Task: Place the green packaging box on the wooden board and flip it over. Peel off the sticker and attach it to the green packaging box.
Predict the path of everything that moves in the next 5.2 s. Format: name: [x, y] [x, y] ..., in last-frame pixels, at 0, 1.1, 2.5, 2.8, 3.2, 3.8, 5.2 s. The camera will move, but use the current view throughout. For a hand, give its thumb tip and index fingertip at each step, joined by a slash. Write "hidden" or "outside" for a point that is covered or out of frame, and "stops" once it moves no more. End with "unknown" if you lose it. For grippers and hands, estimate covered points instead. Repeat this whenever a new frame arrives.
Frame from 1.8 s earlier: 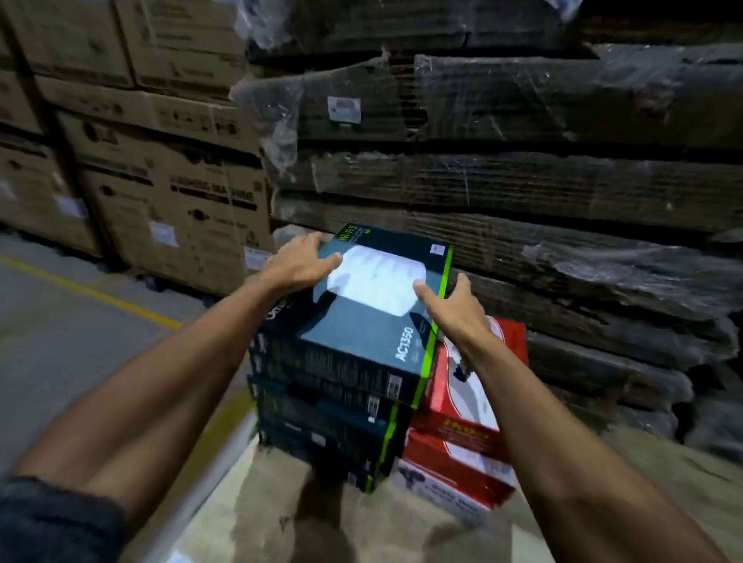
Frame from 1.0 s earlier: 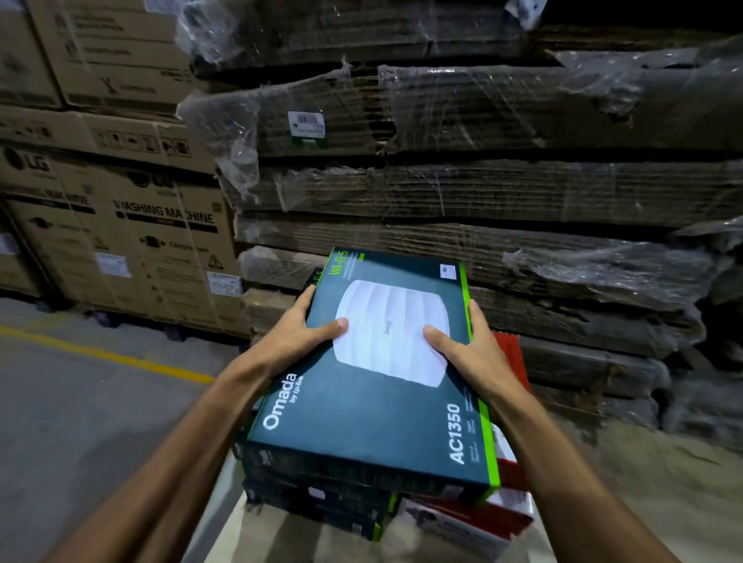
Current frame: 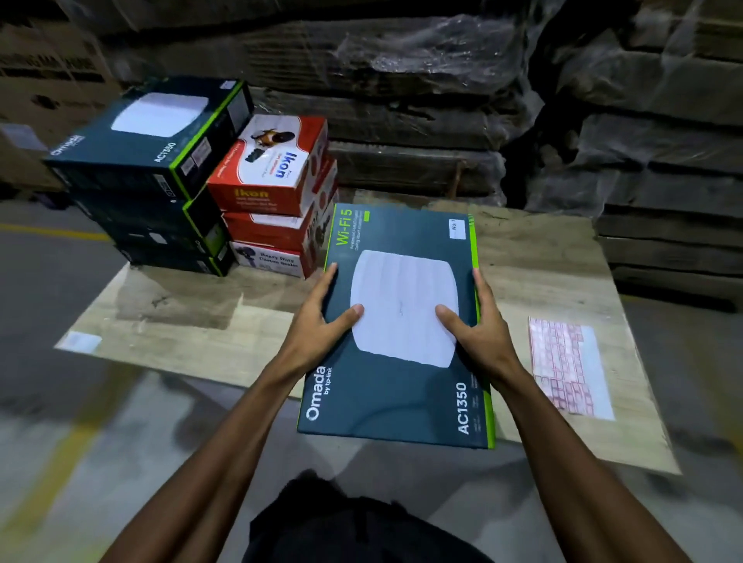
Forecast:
green Omada packaging box: [401, 320] [388, 321] [406, 289] [408, 299] [394, 295] [402, 278] [401, 278]
sheet of red and white stickers: [569, 368] [569, 368] [569, 368] [569, 368] [569, 368] [569, 368] [546, 373]
left hand: [364, 307]/[337, 262] [341, 405]/[334, 349] [342, 284]/[318, 222] [332, 391]/[331, 313] [337, 378]/[332, 324] [367, 334]/[358, 301] [503, 408]/[506, 388]
right hand: [438, 306]/[476, 264] [409, 385]/[439, 354] [457, 253]/[515, 221] [463, 240]/[490, 233] [429, 266]/[457, 242] [411, 341]/[425, 312] [564, 401]/[587, 400]

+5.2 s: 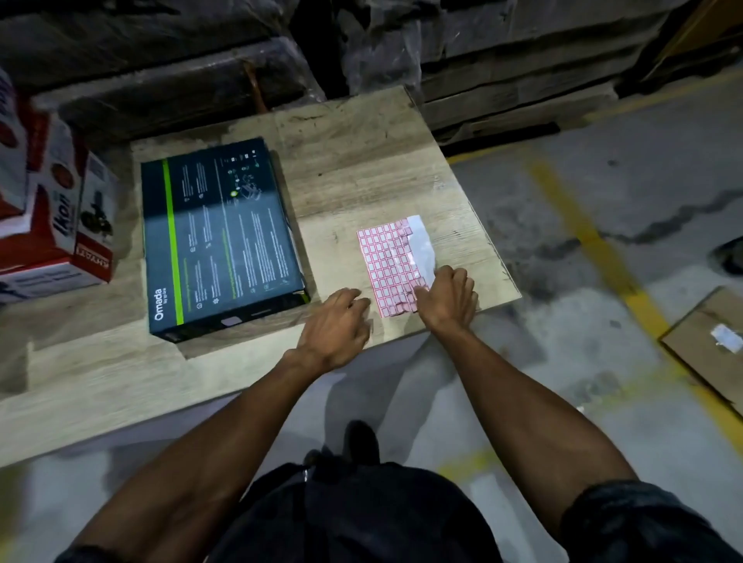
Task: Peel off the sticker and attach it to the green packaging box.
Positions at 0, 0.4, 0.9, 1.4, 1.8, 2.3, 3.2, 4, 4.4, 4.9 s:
sheet of red and white stickers: [397, 265] [378, 281] [324, 222] [60, 325] [0, 375] [0, 378] [3, 375] [22, 372] [30, 374] [30, 374]
small red and white sticker: hidden hidden hidden hidden hidden hidden hidden [39, 352] [190, 298] [246, 300]
left hand: [365, 319]/[365, 298] [363, 324]/[356, 300] [301, 268]/[280, 239] [41, 379]/[39, 357] outside [18, 417]/[13, 394] [19, 416]/[15, 392] [24, 418]/[20, 398] [111, 358]/[104, 331] [185, 328]/[177, 307]
right hand: [420, 283]/[439, 272] [406, 293]/[412, 281] [348, 254]/[366, 233] [118, 336]/[109, 315] [47, 380]/[59, 349] [50, 382]/[54, 369] [33, 388]/[37, 383] [45, 349]/[40, 353] [198, 301]/[196, 303] [257, 303]/[253, 304]

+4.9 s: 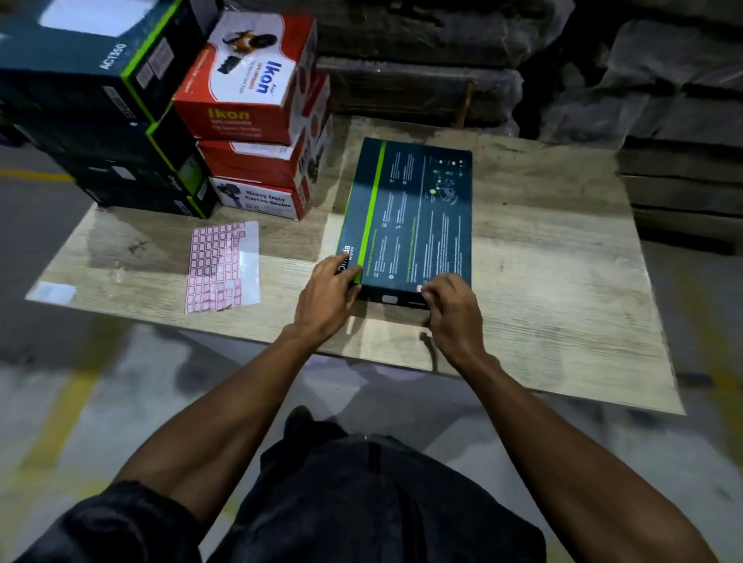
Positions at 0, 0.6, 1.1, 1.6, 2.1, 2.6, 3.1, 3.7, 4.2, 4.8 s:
small red and white sticker: [419, 288] [406, 290] stops
left hand: [355, 287]/[355, 267] [360, 290]/[358, 272] [358, 289]/[359, 270] [358, 289]/[360, 270] [364, 295]/[365, 273] [374, 315]/[398, 280] [373, 313]/[398, 281] [374, 315]/[398, 281] [378, 310]/[398, 284] [382, 305]/[397, 285]
right hand: [427, 295]/[423, 294] [414, 294]/[412, 295] [415, 299]/[410, 296] [416, 303]/[408, 295] [416, 302]/[414, 294] [399, 288]/[400, 303] [403, 291]/[403, 293] [403, 292]/[398, 293] [403, 288]/[397, 296] [404, 293]/[395, 302]

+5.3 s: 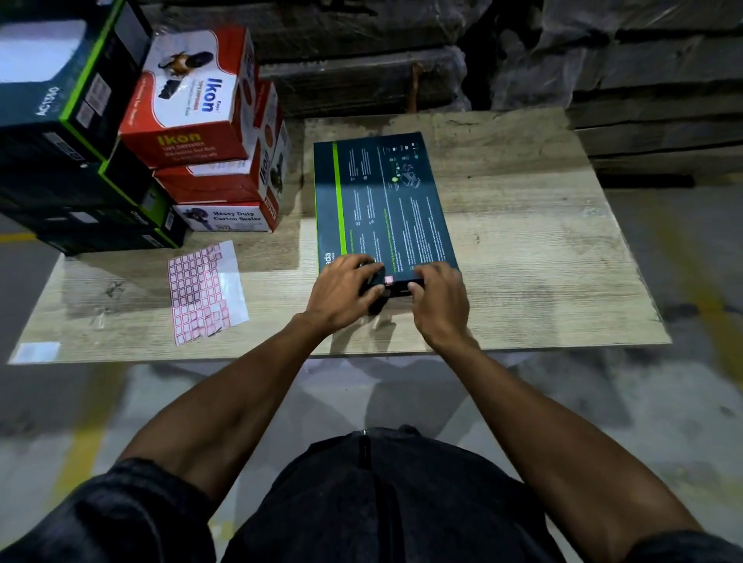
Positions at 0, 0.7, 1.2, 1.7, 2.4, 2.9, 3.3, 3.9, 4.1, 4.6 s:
small red and white sticker: [389, 280] [389, 280] [387, 280] [388, 279] [388, 282] [363, 147] stops
left hand: [381, 285]/[379, 264] [387, 286]/[377, 271] [386, 281]/[366, 253] [384, 286]/[364, 258] [379, 287]/[367, 252] [363, 285]/[352, 252] stops
right hand: [413, 283]/[415, 274] [419, 296]/[410, 274] [389, 271]/[404, 234] [388, 273]/[403, 230] [387, 273]/[401, 234] [387, 284]/[405, 239] [381, 286]/[405, 239] [386, 277]/[406, 238] [384, 272]/[410, 227] [383, 270]/[406, 223]

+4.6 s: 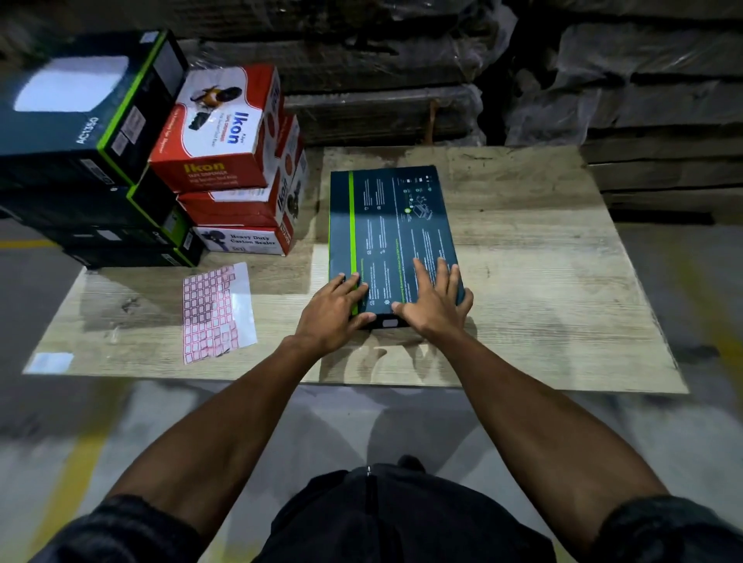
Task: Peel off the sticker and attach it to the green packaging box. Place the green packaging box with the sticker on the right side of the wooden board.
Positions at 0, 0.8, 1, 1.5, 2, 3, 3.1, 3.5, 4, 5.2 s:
green Omada packaging box: [391, 239] [443, 266] [445, 269] [415, 257] [415, 273] [386, 249] stops
left hand: [373, 310]/[364, 278] [410, 295]/[411, 292] [385, 232]/[365, 213] [348, 260]/[327, 252] [352, 329]/[342, 312] [371, 327]/[344, 299] [373, 326]/[344, 297] [323, 334]/[312, 313] [188, 348]/[189, 334] [205, 342]/[209, 320]
right hand: [392, 301]/[418, 256] [464, 319]/[514, 325] [465, 323]/[502, 324] [488, 280]/[496, 267] [483, 270]/[510, 250] [443, 272]/[441, 251] [444, 269]/[442, 250] [403, 302]/[407, 283] [247, 324]/[248, 312] [234, 327]/[234, 317]

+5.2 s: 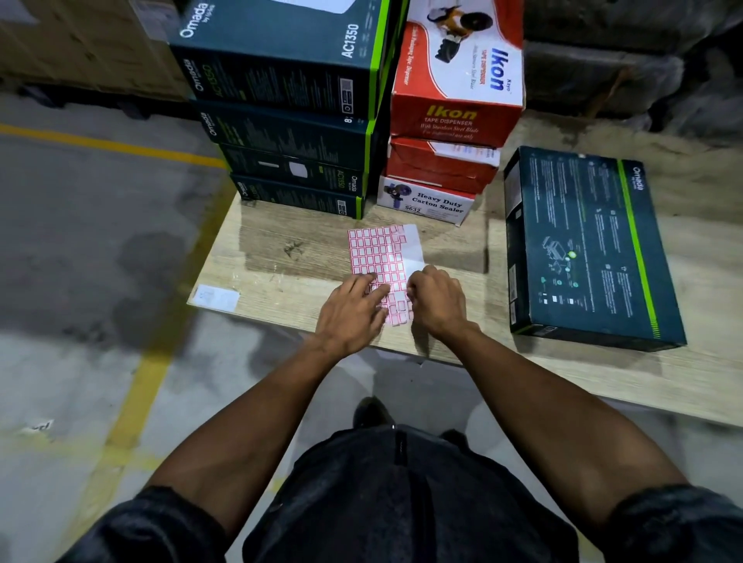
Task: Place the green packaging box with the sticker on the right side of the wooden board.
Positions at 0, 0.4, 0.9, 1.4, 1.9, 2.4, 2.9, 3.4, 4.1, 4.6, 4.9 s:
small red and white sticker: hidden [410, 299] [445, 287] [580, 310] [622, 339] [613, 334] [608, 332] stops
left hand: [384, 308]/[384, 283] [386, 308]/[385, 283] [390, 307]/[382, 286] [460, 316]/[451, 287] [595, 347]/[580, 306] [604, 335]/[582, 306] [606, 330]/[581, 313] [605, 329]/[581, 311] [603, 329]/[579, 312] [605, 328]/[581, 308] [609, 328]/[582, 307]
right hand: [411, 296]/[411, 285] [417, 297]/[415, 297] [457, 278]/[450, 288] [581, 314]/[585, 312] [629, 333]/[628, 336] [625, 325]/[617, 325] [619, 322]/[612, 321] [616, 320]/[609, 319] [621, 330]/[625, 325] [614, 329]/[620, 318] [607, 335]/[618, 325]

